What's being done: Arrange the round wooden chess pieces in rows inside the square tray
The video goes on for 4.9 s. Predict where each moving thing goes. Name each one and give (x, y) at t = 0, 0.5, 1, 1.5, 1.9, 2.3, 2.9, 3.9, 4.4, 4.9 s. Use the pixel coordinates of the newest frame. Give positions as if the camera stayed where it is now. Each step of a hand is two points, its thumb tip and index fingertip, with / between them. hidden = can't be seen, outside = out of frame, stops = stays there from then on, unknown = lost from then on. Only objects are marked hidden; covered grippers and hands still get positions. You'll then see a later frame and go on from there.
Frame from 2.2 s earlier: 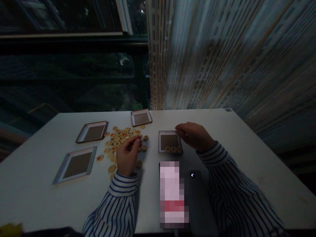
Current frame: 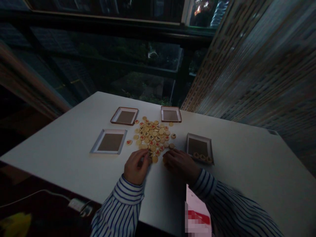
left hand: (147, 157)/(148, 151) (149, 158)/(151, 152) (156, 161)/(157, 155) (161, 164)/(161, 155) (162, 165)/(163, 157) (162, 164)/(163, 156) (159, 161)/(161, 155) (139, 157)/(140, 151) (140, 167)/(138, 159) (142, 169)/(140, 160)
right hand: (166, 164)/(165, 161) (166, 162)/(165, 161) (166, 158)/(163, 156) (165, 159)/(162, 158) (164, 159)/(161, 160) (166, 159)/(163, 158) (166, 160)/(161, 154) (166, 163)/(166, 160) (166, 161)/(165, 157) (156, 162)/(156, 162)

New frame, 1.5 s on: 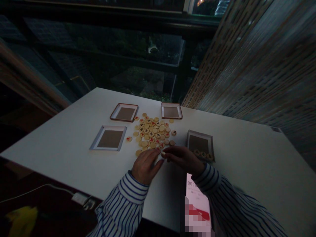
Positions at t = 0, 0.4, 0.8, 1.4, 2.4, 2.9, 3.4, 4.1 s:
left hand: (161, 161)/(162, 151) (162, 161)/(163, 154) (162, 161)/(163, 153) (159, 158)/(162, 152) (139, 154)/(139, 148) (140, 163)/(138, 155) stops
right hand: (165, 156)/(162, 155) (164, 156)/(161, 157) (166, 156)/(163, 154) (166, 157)/(161, 151) (166, 160)/(166, 157) (166, 158)/(165, 154) (156, 159)/(156, 158) (160, 152)/(158, 152)

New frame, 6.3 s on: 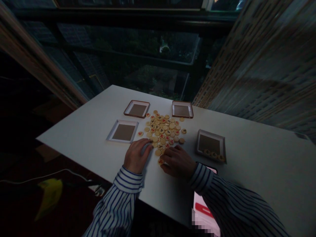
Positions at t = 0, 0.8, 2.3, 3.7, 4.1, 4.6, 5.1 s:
round wooden chess piece with black character: hidden hidden (154, 135) (161, 138) (167, 139) (176, 137) (187, 133)
left hand: (150, 147)/(150, 141) (158, 141)/(158, 137) (152, 134)/(153, 130) (158, 138)/(160, 133) (164, 139)/(165, 134) (175, 138)/(175, 132) (186, 133)/(184, 127)
right hand: (163, 165)/(163, 160) (165, 155)/(165, 153) (168, 149)/(166, 147) (173, 143)/(171, 142) (182, 140)/(180, 137) (198, 137)/(194, 133) (211, 134)/(206, 129)

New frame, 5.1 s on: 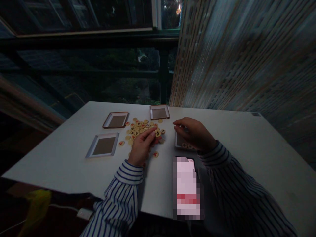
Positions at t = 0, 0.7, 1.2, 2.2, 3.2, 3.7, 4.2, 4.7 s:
round wooden chess piece with black character: (158, 132) (169, 123) (175, 117) (181, 119) stops
left hand: (157, 133)/(157, 128) (168, 122)/(168, 118) (175, 115)/(176, 112) (181, 118)/(185, 117) (182, 121)/(182, 116) (181, 117)/(179, 115) (180, 118)/(179, 116) (181, 122)/(181, 117)
right hand: (177, 128)/(174, 125) (181, 125)/(177, 123) (185, 121)/(182, 117) (184, 121)/(182, 119) (185, 119)/(183, 116) (183, 122)/(181, 116) (183, 121)/(182, 120) (185, 119)/(183, 118)

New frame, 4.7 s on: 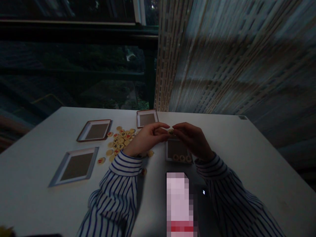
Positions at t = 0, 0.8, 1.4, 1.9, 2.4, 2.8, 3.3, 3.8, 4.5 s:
round wooden chess piece with black character: (170, 130) (169, 132) (167, 132) (168, 132) (168, 132) (169, 132) (168, 133) (168, 134) (167, 138)
left hand: (170, 136)/(171, 128) (168, 131)/(168, 126) (167, 130)/(167, 126) (167, 131)/(167, 126) (167, 131)/(167, 128) (167, 131)/(168, 129) (167, 133)/(168, 131) (168, 135)/(169, 134) (166, 139)/(167, 137)
right hand: (174, 132)/(172, 130) (172, 134)/(170, 130) (171, 136)/(168, 130) (171, 136)/(168, 130) (171, 137)/(168, 130) (171, 137)/(169, 130) (171, 138)/(168, 133) (171, 140)/(168, 136) (171, 144)/(170, 142)

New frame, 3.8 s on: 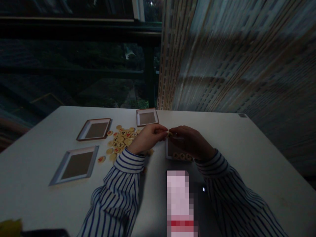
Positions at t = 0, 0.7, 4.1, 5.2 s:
round wooden chess piece with black character: (168, 132) (168, 137) hidden (169, 155)
left hand: (168, 134)/(169, 132) (167, 137)/(167, 135) (165, 146)/(166, 144) (164, 146)/(166, 144)
right hand: (171, 138)/(169, 134) (171, 142)/(170, 140) (172, 153)/(172, 155) (175, 153)/(176, 154)

